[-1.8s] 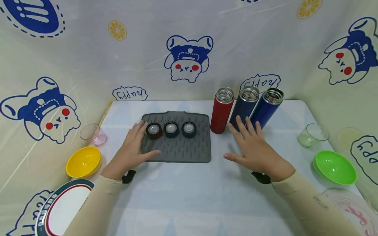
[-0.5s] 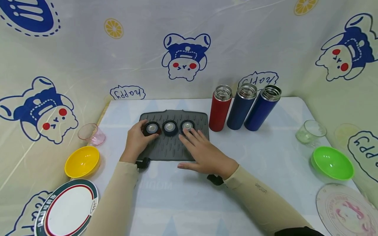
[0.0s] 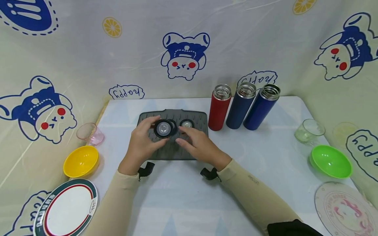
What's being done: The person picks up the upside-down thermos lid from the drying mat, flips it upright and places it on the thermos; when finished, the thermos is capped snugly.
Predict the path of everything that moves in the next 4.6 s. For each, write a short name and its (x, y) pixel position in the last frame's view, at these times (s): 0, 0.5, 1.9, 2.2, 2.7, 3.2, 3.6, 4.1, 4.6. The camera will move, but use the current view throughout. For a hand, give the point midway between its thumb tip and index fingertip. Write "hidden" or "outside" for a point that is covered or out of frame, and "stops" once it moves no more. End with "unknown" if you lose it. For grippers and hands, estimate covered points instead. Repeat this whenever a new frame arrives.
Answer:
red thermos lid with steel top: (164, 129) (173, 135) (181, 122) (193, 103) (219, 83) (224, 86) stops
left hand: (162, 129) (172, 135) (180, 123) (191, 103) (218, 84) (223, 87) (222, 89) (224, 89) (225, 87)
right hand: (177, 135) (178, 133) (204, 128) (215, 122) (219, 117) (218, 112) stops

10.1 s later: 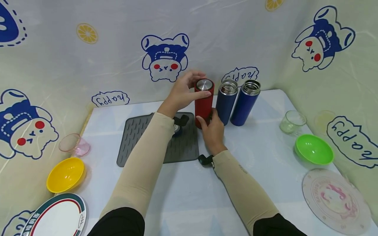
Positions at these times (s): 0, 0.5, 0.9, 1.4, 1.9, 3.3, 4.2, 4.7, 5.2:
matte navy thermos lid: hidden hidden hidden hidden (155, 131) (156, 130) (156, 126) (174, 131) (178, 133)
left hand: (206, 83) (206, 84) (205, 84) (197, 85) (167, 94) (155, 130) (156, 126) (173, 132) (177, 133)
right hand: (202, 112) (202, 112) (202, 112) (202, 113) (202, 114) (205, 121) (200, 123) (187, 126) (183, 131)

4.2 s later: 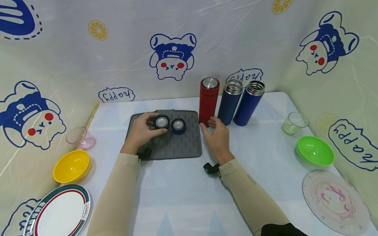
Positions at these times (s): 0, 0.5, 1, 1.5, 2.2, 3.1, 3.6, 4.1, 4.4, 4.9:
matte navy thermos lid: (162, 123) (180, 128) (183, 130) (183, 129) (183, 132) (186, 118) (211, 96) (235, 76) (237, 78) (236, 82)
left hand: (161, 123) (179, 128) (182, 130) (177, 124) (180, 132) (182, 116) (207, 95) (235, 73) (239, 75) (237, 81)
right hand: (204, 121) (192, 124) (188, 128) (188, 128) (187, 134) (199, 126) (220, 115) (232, 111) (230, 110) (227, 109)

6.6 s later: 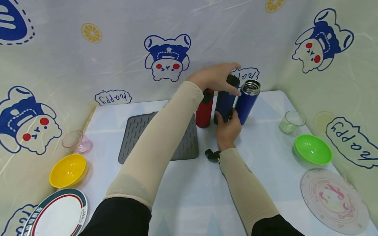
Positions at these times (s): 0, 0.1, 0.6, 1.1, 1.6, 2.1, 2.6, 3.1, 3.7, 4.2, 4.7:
left hand: (239, 82) (237, 82) (236, 79) (238, 82) (239, 83) (238, 83) (236, 82) (235, 84) (234, 84) (225, 79) (173, 97)

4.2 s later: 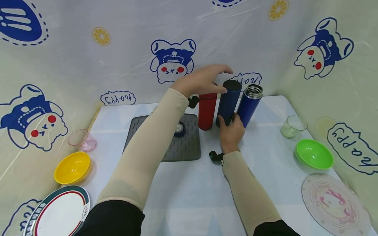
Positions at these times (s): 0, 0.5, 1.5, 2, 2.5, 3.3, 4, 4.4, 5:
glossy blue thermos lid: (180, 129) (180, 129) (180, 129) (178, 128) (179, 127) (180, 133) (201, 109) (233, 91) (249, 83)
left hand: (229, 82) (178, 99) (170, 128) (176, 129) (177, 129) (178, 131) (201, 110) (235, 90) (252, 82)
right hand: (226, 113) (225, 116) (183, 131) (183, 130) (183, 128) (185, 133) (214, 122) (241, 117) (246, 112)

